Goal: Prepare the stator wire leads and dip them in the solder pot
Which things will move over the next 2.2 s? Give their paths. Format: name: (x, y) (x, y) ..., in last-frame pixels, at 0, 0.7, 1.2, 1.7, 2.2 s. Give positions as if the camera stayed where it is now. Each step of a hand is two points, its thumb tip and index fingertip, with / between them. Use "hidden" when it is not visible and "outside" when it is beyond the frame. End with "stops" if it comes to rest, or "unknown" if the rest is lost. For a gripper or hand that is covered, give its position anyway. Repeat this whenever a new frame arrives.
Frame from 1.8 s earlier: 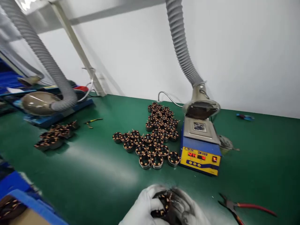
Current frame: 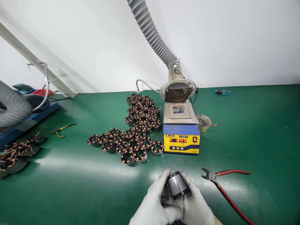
copper-wound stator: (177, 186) (169, 194) stops
left hand: (174, 204)/(167, 168) (165, 171)/(162, 168) (149, 167)/(152, 163) (156, 168)/(155, 162) (166, 177)/(160, 167)
right hand: (182, 173)/(165, 178) (174, 187)/(165, 180) (161, 198)/(166, 180) (162, 196)/(167, 179) (163, 194)/(168, 178)

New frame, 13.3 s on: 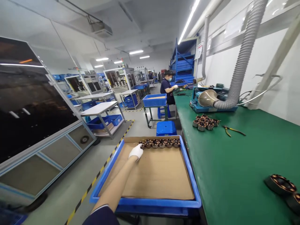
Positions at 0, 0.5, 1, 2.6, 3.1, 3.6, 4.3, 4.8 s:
copper-wound stator: hidden outside outside (284, 202) outside outside outside outside
copper-wound stator: hidden hidden outside outside outside (298, 210) stops
left hand: (143, 148)/(142, 146) (159, 154)/(159, 148) outside outside outside/(297, 216) outside unknown

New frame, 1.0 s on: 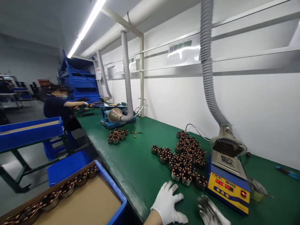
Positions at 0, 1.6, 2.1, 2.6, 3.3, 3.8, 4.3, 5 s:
copper-wound stator: (176, 175) (176, 175) (176, 175) (175, 176) outside (222, 215) (220, 214) (223, 218)
copper-wound stator: (164, 158) (159, 158) (159, 171) (160, 171) stops
copper-wound stator: (166, 151) (166, 151) (162, 159) (161, 157) stops
copper-wound stator: (171, 157) (168, 159) (167, 166) stops
left hand: outside/(182, 196) (168, 153)/(164, 150) (166, 162)/(161, 160) (181, 185)/(178, 178) outside (230, 219)/(228, 214) (220, 198)/(224, 205) (214, 186)/(214, 195)

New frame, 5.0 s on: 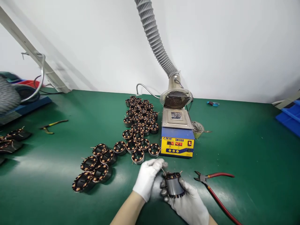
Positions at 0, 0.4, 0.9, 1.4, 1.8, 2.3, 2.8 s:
left hand: (163, 160)/(166, 164) (163, 160)/(163, 160) (174, 176)/(173, 169) (168, 165)/(165, 163) (175, 168)/(175, 166) (168, 165)/(168, 165) (174, 172)/(173, 169)
right hand: (179, 180)/(167, 178) (178, 177)/(166, 176) (180, 175)/(168, 178) (172, 186)/(168, 173) (162, 191)/(169, 184) (163, 188)/(169, 179) (165, 187)/(170, 181)

